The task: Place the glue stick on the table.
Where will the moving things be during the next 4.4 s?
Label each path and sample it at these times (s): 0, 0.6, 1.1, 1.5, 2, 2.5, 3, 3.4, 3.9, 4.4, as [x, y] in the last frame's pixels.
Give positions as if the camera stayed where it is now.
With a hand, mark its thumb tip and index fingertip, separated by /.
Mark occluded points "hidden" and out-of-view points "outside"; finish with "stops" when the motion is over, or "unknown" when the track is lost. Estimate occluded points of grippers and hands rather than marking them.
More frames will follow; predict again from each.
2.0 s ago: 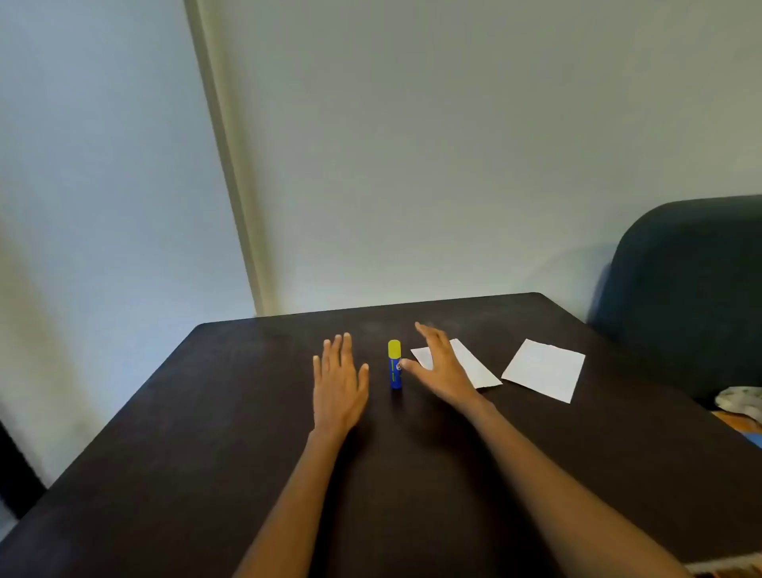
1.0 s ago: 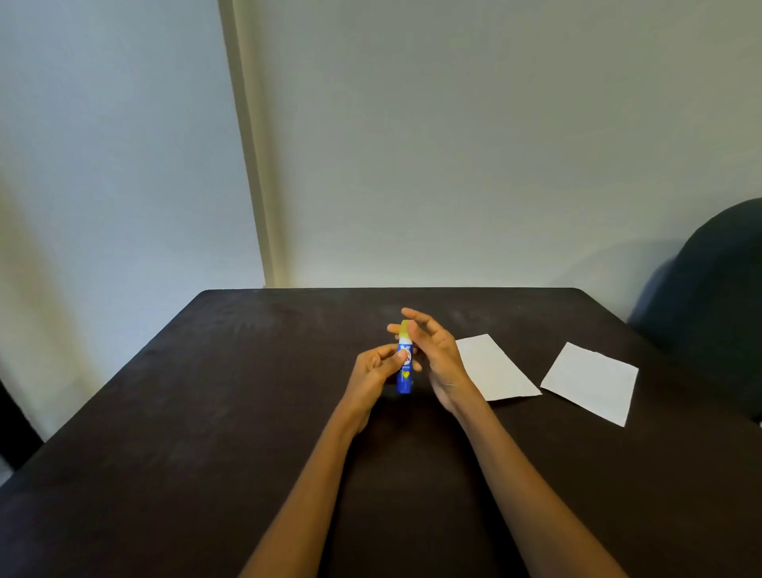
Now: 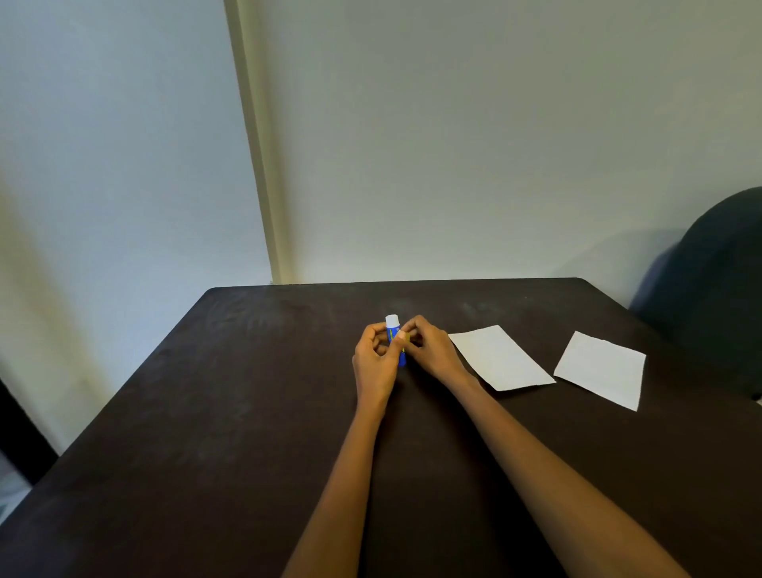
blue glue stick: [396, 342] [387, 331] [403, 330] [394, 328] [402, 329] [399, 330] [390, 327] [393, 328] stops
left hand: [400, 333]/[392, 325] [389, 324]/[380, 319] [405, 326]/[397, 314] [395, 323]/[388, 312] [402, 327]/[395, 312] [399, 326]/[392, 312] [391, 325]/[383, 312] [394, 325]/[385, 311] [397, 324]/[391, 311] [399, 325]/[393, 315]
right hand: [399, 340]/[405, 335] [397, 350]/[395, 340] [420, 324]/[404, 354] [407, 337]/[398, 348] [419, 325]/[409, 358] [416, 326]/[401, 354] [407, 335]/[398, 345] [410, 332]/[401, 344] [412, 329]/[401, 352] [415, 327]/[407, 359]

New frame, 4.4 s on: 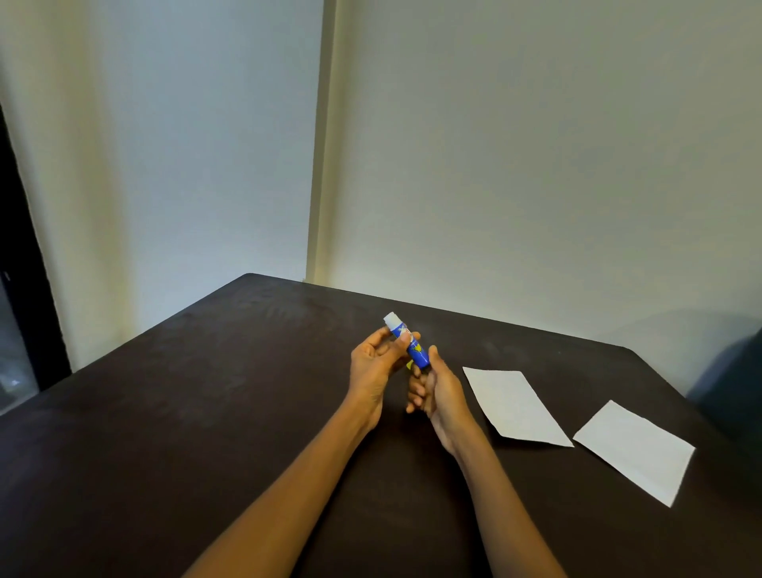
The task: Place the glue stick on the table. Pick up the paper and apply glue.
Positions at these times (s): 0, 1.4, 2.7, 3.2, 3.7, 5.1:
blue glue stick: [407, 341] [410, 349] [413, 369] [413, 369] [413, 369] [422, 373]
white paper sheet: [516, 406] [516, 406] [521, 405] [513, 422] [440, 471] [437, 471]
left hand: [409, 336]/[407, 327] [418, 349]/[414, 335] [493, 392]/[472, 379] [496, 420]/[475, 388] [383, 450]/[382, 418] [386, 433]/[394, 415]
right hand: [427, 344]/[410, 374] [414, 359]/[413, 343] [545, 413]/[546, 393] [542, 404]/[555, 393] [476, 412]/[464, 401] [420, 359]/[429, 358]

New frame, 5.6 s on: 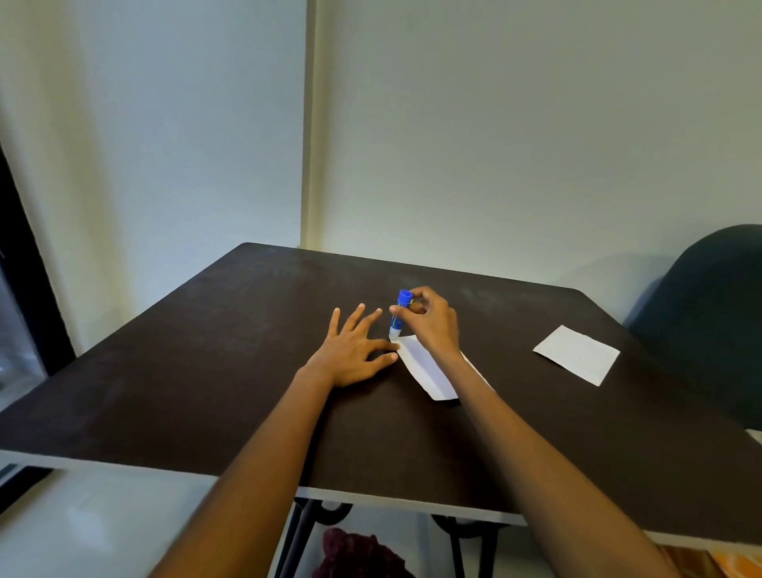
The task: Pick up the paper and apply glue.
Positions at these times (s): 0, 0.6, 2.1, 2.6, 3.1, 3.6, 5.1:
blue glue stick: [400, 315] [431, 315] [471, 319] [461, 315] [442, 313] [448, 323] [494, 334]
white paper sheet: [436, 368] [436, 368] [436, 368] [436, 368] [436, 368] [436, 368] [424, 354]
left hand: [394, 354]/[396, 344] [394, 356]/[397, 344] [394, 335]/[393, 323] [422, 351]/[421, 340] [427, 356]/[421, 341] [425, 350]/[413, 335] [451, 362]/[451, 357]
right hand: [390, 304]/[405, 299] [423, 305]/[438, 302] [471, 310]/[479, 310] [453, 306]/[464, 307] [433, 302]/[446, 303] [438, 313]/[452, 311] [485, 320]/[500, 326]

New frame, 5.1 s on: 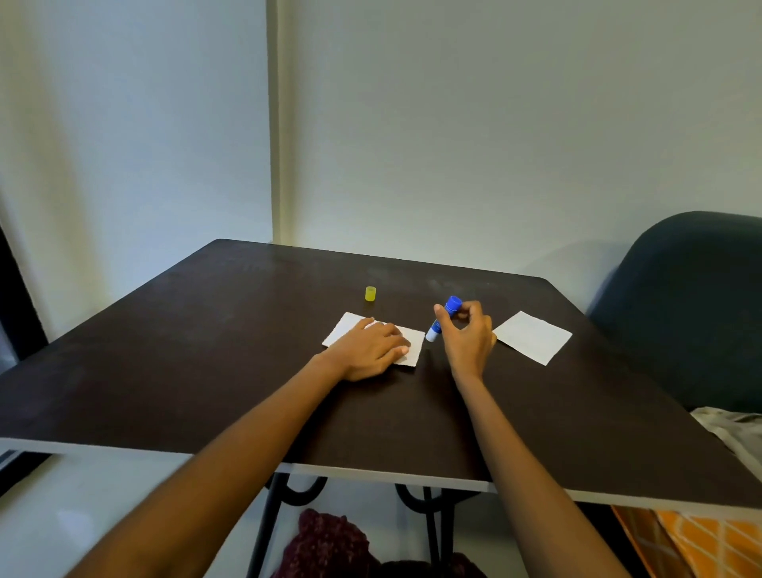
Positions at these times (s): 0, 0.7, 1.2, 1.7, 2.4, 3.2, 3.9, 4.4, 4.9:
blue glue stick: [444, 318] [421, 305] [426, 320] [427, 330] [422, 320] [436, 321] [443, 319] [441, 306] [432, 304]
white paper sheet: [376, 338] [380, 343] [374, 341] [374, 341] [374, 341] [375, 351] [402, 358] [407, 348] [407, 348]
left hand: [404, 346]/[408, 342] [399, 349]/[407, 338] [397, 344]/[402, 336] [394, 343]/[396, 331] [394, 343]/[396, 335] [395, 328]/[384, 330] [419, 354]/[402, 331] [424, 347]/[415, 325] [425, 348]/[416, 325]
right hand: [436, 306]/[451, 311] [414, 295]/[428, 296] [417, 307]/[434, 309] [418, 317]/[433, 318] [416, 308]/[428, 310] [427, 310]/[442, 312] [440, 307]/[453, 312] [435, 296]/[449, 297] [424, 297]/[436, 294]

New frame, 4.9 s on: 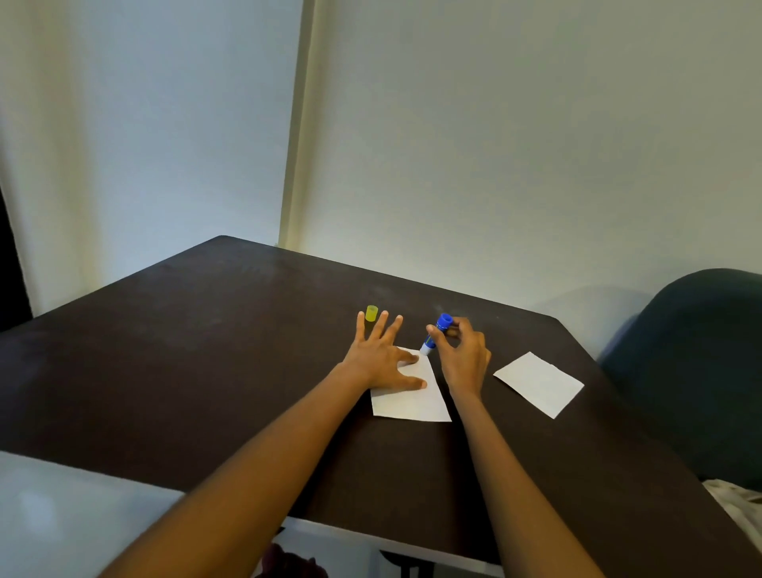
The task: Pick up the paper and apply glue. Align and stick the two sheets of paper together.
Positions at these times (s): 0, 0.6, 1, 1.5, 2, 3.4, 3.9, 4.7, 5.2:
blue glue stick: [436, 334] [441, 348] [446, 363] [452, 372] [456, 379] [422, 305] stops
white paper sheet: [539, 384] [539, 384] [539, 384] [539, 384] [539, 384] hidden hidden [546, 378] [524, 363]
left hand: [423, 381]/[416, 353] [414, 367]/[413, 350] [415, 370]/[411, 349] [408, 362]/[397, 342] [406, 362]/[398, 342] [412, 284]/[418, 288] [411, 288]/[417, 292] [514, 372]/[503, 362] [508, 358]/[504, 356]
right hand: [428, 325]/[442, 323] [430, 337]/[446, 336] [435, 347]/[451, 347] [443, 355]/[455, 354] [448, 359]/[461, 363] [414, 317]/[421, 307] [416, 324]/[423, 310] [551, 377]/[542, 366] [531, 362]/[528, 349]

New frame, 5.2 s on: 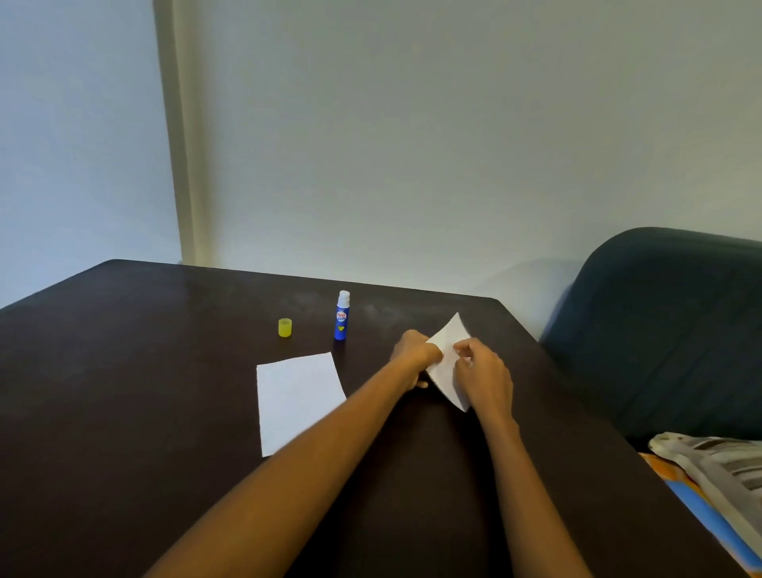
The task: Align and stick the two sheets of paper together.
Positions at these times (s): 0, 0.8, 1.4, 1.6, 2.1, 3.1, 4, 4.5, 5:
white paper sheet: [301, 399] [301, 399] [314, 409] [313, 410] [263, 389] [276, 362] [284, 350] [279, 348] [290, 350]
white paper sheet: [452, 361] [328, 319] [320, 328] [319, 329] [303, 342] [286, 355] [309, 326] [296, 343] [292, 349]
left hand: [438, 357]/[436, 354] [275, 371]/[251, 357] [297, 375]/[277, 358] [291, 379]/[277, 365] [271, 334]/[265, 322] [255, 322]/[262, 323] [262, 328]/[269, 331] stops
right hand: [465, 356]/[460, 342] [365, 334]/[361, 336] [361, 336]/[352, 341] [361, 337]/[351, 343] [346, 342]/[337, 347] [337, 346]/[337, 351] [358, 331]/[360, 330] [347, 338]/[350, 335] [343, 341]/[345, 338]

